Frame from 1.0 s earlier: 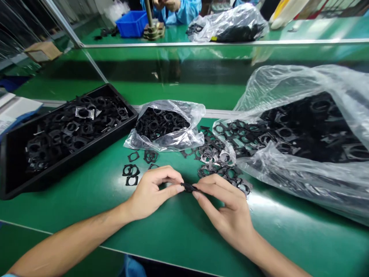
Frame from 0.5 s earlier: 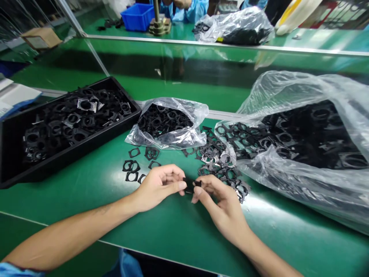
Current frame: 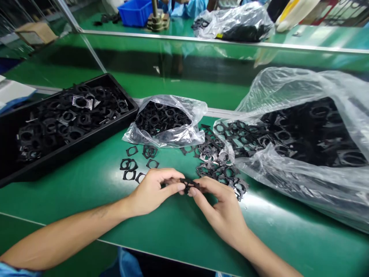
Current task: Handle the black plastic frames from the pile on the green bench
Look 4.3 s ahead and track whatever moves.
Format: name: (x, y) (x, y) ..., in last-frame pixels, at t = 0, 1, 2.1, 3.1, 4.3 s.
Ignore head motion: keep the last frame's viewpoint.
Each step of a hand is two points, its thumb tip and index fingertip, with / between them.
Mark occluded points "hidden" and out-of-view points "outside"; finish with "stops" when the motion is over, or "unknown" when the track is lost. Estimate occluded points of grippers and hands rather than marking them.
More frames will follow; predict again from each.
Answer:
left hand: (185, 184)/(187, 186) (182, 181)/(178, 189) (186, 187)/(182, 190) (187, 191)/(187, 188) (190, 188)/(188, 192)
right hand: (191, 186)/(188, 193) (187, 184)/(192, 192) (187, 186)/(192, 205) (188, 185)/(189, 186) (194, 191)/(194, 192)

